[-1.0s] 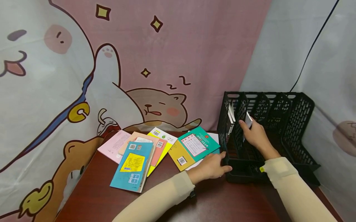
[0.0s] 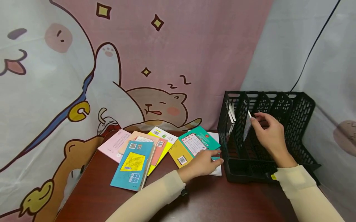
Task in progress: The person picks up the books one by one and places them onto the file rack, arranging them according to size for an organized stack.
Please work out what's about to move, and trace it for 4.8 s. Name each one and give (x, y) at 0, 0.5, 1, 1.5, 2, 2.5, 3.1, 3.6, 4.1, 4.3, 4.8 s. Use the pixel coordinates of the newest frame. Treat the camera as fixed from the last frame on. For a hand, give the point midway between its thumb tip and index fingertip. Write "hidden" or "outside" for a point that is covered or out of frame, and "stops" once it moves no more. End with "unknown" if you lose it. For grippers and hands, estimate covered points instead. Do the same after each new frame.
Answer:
green and yellow book: (193, 146) (193, 146) (193, 146) (193, 148) (194, 147) (193, 149) (194, 146) (200, 145) (203, 144) (204, 146) (201, 150)
left hand: (225, 156) (213, 152) (191, 149) (177, 151) (175, 154) (176, 152) (177, 152) (177, 152) (182, 140) stops
right hand: (256, 116) (231, 131) (205, 138) (201, 134) (207, 137) (209, 136) (210, 131) (218, 129) (228, 133) (228, 137) (226, 141)

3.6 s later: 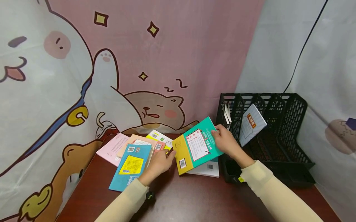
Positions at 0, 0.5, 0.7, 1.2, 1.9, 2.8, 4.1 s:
green and yellow book: (197, 146) (200, 146) (200, 147) (198, 151) (202, 158) (198, 159) (208, 148)
left hand: (174, 154) (179, 142) (179, 141) (177, 140) (182, 145) (191, 150) (197, 144)
right hand: (215, 130) (224, 134) (224, 138) (222, 142) (219, 141) (219, 137) (220, 129)

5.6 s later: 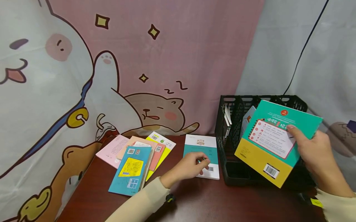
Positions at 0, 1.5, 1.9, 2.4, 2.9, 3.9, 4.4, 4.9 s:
green and yellow book: (275, 142) (281, 123) (276, 121) (276, 120) (272, 121) (269, 127) (267, 126) hidden
left hand: (212, 164) (232, 163) stops
right hand: (289, 126) (292, 115) (284, 114) (284, 114) (278, 117) (272, 123) (269, 118) unknown

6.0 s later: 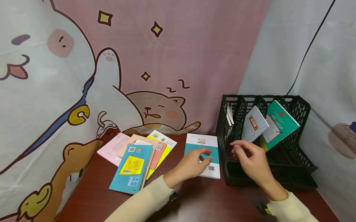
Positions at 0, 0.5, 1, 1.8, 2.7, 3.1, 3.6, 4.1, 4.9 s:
blue book with yellow cover panel: (132, 168) (132, 168) (132, 168) (133, 168) (149, 160) (174, 149) (203, 151) (204, 156) (197, 162)
left hand: (215, 156) (184, 151) (146, 147) (121, 163) (141, 153) (165, 141) (192, 145) (188, 141) (185, 144)
right hand: (235, 146) (197, 163) (169, 170) (147, 175) (164, 162) (188, 149) (215, 147) (214, 148) (206, 152)

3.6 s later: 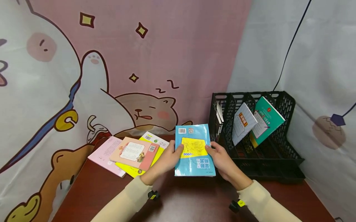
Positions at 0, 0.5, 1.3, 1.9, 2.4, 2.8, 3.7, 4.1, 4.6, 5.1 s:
blue book with yellow cover panel: (194, 150) (195, 156) (188, 161) (185, 143) (191, 144) (190, 155) (185, 152) (189, 148) (194, 150) (214, 146)
left hand: (184, 145) (179, 141) (176, 144) (169, 136) (172, 140) (174, 142) (175, 145) (178, 143) (184, 147) (191, 155)
right hand: (206, 145) (205, 147) (197, 151) (206, 138) (209, 135) (202, 139) (204, 138) (202, 137) (204, 136) (224, 130)

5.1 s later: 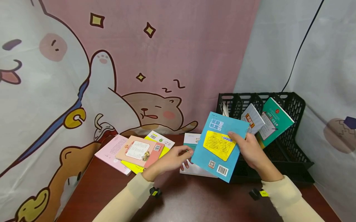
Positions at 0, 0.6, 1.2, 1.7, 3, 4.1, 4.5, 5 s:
blue book with yellow cover panel: (220, 146) (258, 138) (271, 124) (265, 111) (246, 120) (246, 123) (246, 125) (250, 124)
left hand: (196, 155) (208, 159) (225, 153) (228, 153) (228, 154) (228, 154) (228, 154) (218, 149)
right hand: (230, 130) (269, 124) (282, 115) (276, 106) (245, 129) (246, 129) (247, 141) (237, 146)

